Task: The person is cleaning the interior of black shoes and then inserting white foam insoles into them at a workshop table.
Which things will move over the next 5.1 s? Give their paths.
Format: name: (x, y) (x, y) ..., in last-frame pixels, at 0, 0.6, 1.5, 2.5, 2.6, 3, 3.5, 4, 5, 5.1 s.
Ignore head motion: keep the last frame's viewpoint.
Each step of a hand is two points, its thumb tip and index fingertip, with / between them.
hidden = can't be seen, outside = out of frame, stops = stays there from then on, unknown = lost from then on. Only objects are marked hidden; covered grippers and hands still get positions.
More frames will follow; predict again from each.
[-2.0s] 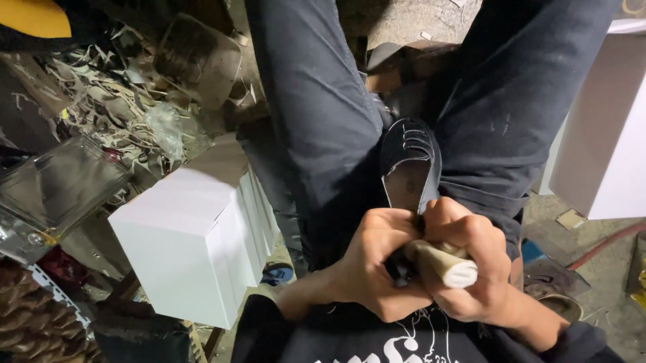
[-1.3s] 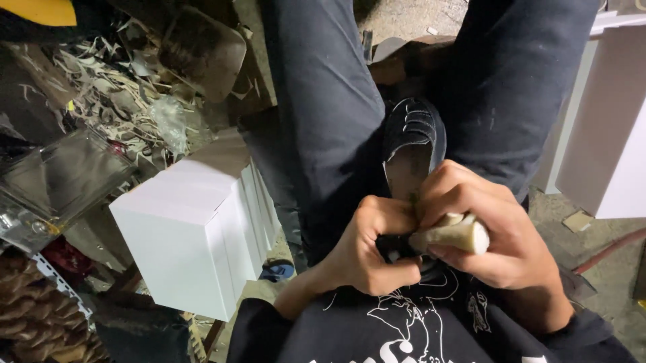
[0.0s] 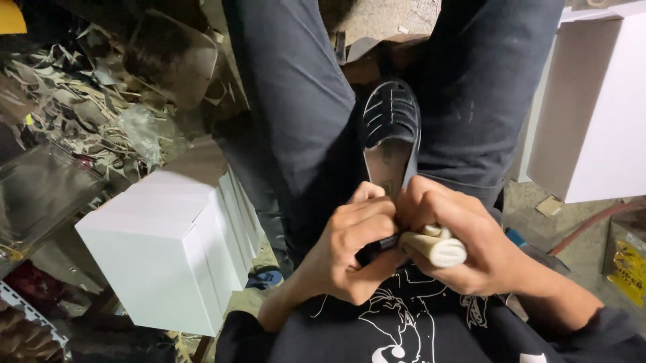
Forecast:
black leather shoe: (390, 166) (400, 177) (387, 176) (388, 163) (383, 162) (390, 173) (391, 164) (391, 159) (393, 174) (392, 164)
rolled beige cleaning pad: (434, 247) (499, 187) (425, 248) (422, 226) (413, 227) (547, 136) (421, 233) (414, 231) (467, 220) (419, 239)
left hand: (407, 247)/(384, 252) (410, 255)/(382, 257) (400, 244)/(385, 252) (401, 244)/(368, 241) (390, 233)/(356, 237) (396, 258)/(359, 238) (388, 236)/(375, 233) (372, 217)/(376, 226) (389, 250)/(390, 235) (383, 242)/(382, 236)
right hand: (405, 245)/(428, 241) (479, 186)/(476, 189) (410, 244)/(422, 243) (400, 233)/(398, 220) (395, 228)/(399, 218) (545, 124)/(528, 126) (398, 228)/(412, 218) (411, 246)/(410, 220) (456, 237)/(441, 212) (404, 246)/(401, 227)

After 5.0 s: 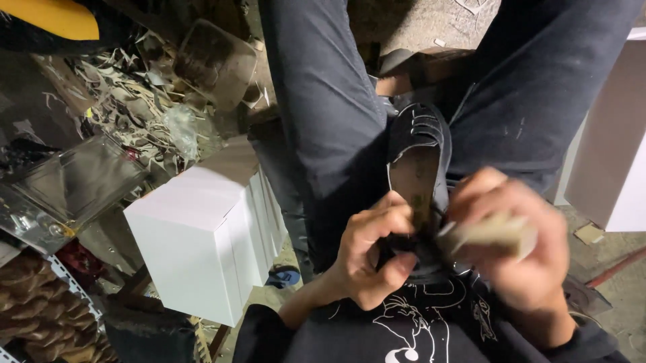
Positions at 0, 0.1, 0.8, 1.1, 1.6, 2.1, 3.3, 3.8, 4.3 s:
black leather shoe: (418, 187) (418, 177) (421, 171) (423, 179) (420, 186) (395, 188) (398, 191) (392, 184) (395, 189)
rolled beige cleaning pad: (490, 237) (440, 251) (433, 221) (481, 202) (526, 198) (416, 215) hidden (464, 145) (473, 142)
left hand: (410, 260)/(412, 245) (404, 251)/(403, 245) (406, 245)/(393, 247) (407, 244)/(400, 241) (389, 248)/(383, 243) (311, 240)/(334, 256) (363, 239)/(359, 227) (366, 160)/(410, 161) (386, 210)/(397, 185)
right hand: (476, 252)/(464, 228) (424, 256)/(423, 238) (409, 220)/(414, 218) (464, 202)/(466, 200) (485, 208)/(489, 193) (403, 232)/(399, 221) unknown

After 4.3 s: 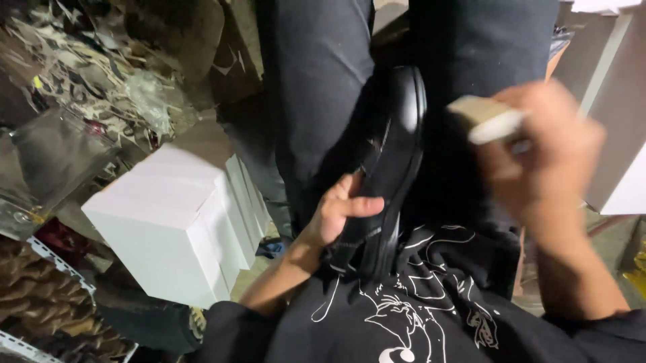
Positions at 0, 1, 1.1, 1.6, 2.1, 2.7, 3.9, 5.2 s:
black leather shoe: (389, 171) (370, 137) (377, 135) (372, 128) (366, 133) (371, 131) (370, 126) (403, 147)
rolled beige cleaning pad: (485, 119) (420, 179) (426, 195) (447, 198) (424, 190) (428, 164) (424, 140) (526, 33)
left hand: (378, 197)/(390, 165) (380, 167)/(378, 134) (380, 166)/(375, 135) (381, 161)/(367, 127) (372, 162)/(363, 132) (381, 160)/(371, 129) (384, 158)/(386, 148) (370, 183)/(379, 164)
right hand: (490, 122)/(493, 122) (405, 174)/(408, 169) (410, 179)/(413, 174) (430, 193)/(436, 188) (405, 180)/(417, 183) (408, 176)/(425, 167) (427, 132)/(428, 130) (531, 48)/(523, 42)

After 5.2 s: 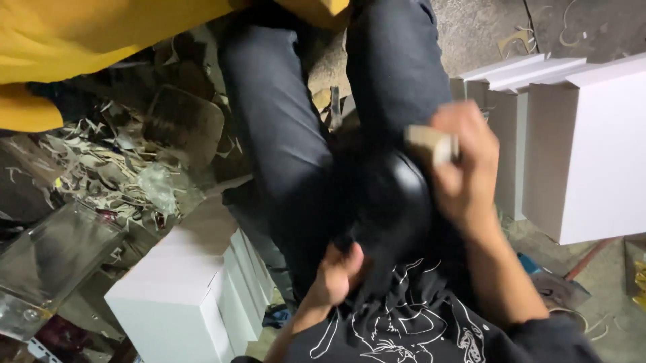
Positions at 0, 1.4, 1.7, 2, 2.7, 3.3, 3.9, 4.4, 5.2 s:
black leather shoe: (382, 214) outside (294, 56) outside outside stops
rolled beige cleaning pad: (431, 145) (408, 153) (407, 156) (396, 154) (334, 130) outside stops
left hand: (358, 248)/(363, 231) outside (209, 62)/(209, 30) outside (321, 171)/(300, 127) outside outside (188, 78)/(176, 71) (195, 278)/(111, 13)
right hand: (434, 155)/(433, 148) (390, 159)/(393, 160) (390, 167)/(400, 172) (381, 166)/(388, 164) (342, 134)/(342, 104) outside unknown

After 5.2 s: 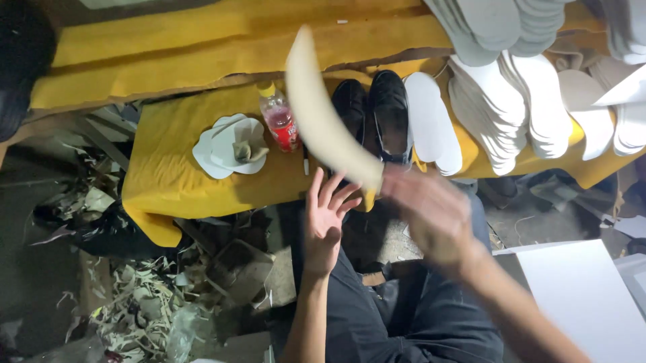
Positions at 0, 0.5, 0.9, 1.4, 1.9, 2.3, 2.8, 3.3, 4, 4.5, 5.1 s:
black leather shoe: (390, 119) (390, 119) (390, 119) (399, 119) (396, 144) (417, 176) (410, 169) (413, 167) (416, 164) (403, 161) (397, 196)
white and tan insole: (325, 126) (392, 214) (412, 213) (475, 261) (452, 228) (445, 229) (425, 210) (422, 222) (417, 239) hidden hidden
left hand: (336, 229)/(323, 172) (409, 234)/(416, 196) (415, 212)/(426, 191) (381, 162)/(397, 159) (376, 172)/(412, 163) (398, 214)/(405, 202) (393, 217)/(401, 201) (397, 215)/(410, 200) (397, 213)/(409, 199) (392, 209)/(401, 192) (376, 200)/(400, 198)
right hand: (406, 194)/(384, 179) (399, 257)/(409, 226) (420, 247)/(424, 246) (470, 259)/(474, 232) (450, 228)/(449, 207) (439, 223)/(446, 202) (414, 236)/(420, 220) (417, 208)/(413, 201) (417, 199)/(421, 198) (406, 196)/(415, 203) (404, 225)/(406, 234)

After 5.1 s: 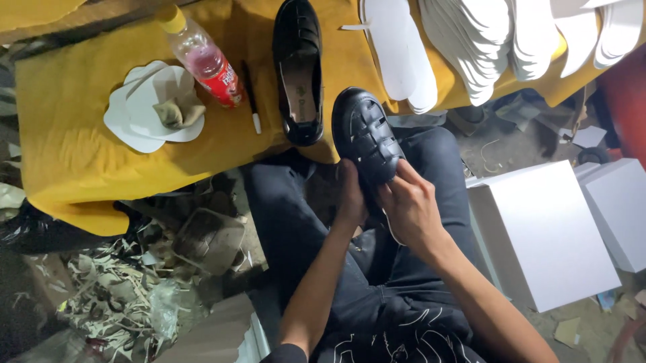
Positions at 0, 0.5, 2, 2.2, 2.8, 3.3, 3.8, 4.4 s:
black leather shoe: (369, 151) (390, 163) (391, 181) (384, 180) (380, 176) (373, 173) (361, 164) (380, 169)
white and tan insole: (394, 44) (394, 44) (394, 44) (394, 44) (391, 36) (404, 3) (418, 223) (416, 222)
left hand: (346, 156)/(372, 149) (369, 155)/(377, 144) (360, 161)/(376, 157) (361, 150)/(363, 153) (357, 146)/(374, 148) (344, 157)/(368, 149) (338, 161)/(371, 150) (355, 172)/(373, 161)
right hand: (379, 183)/(383, 192) (383, 225)/(387, 176) unknown

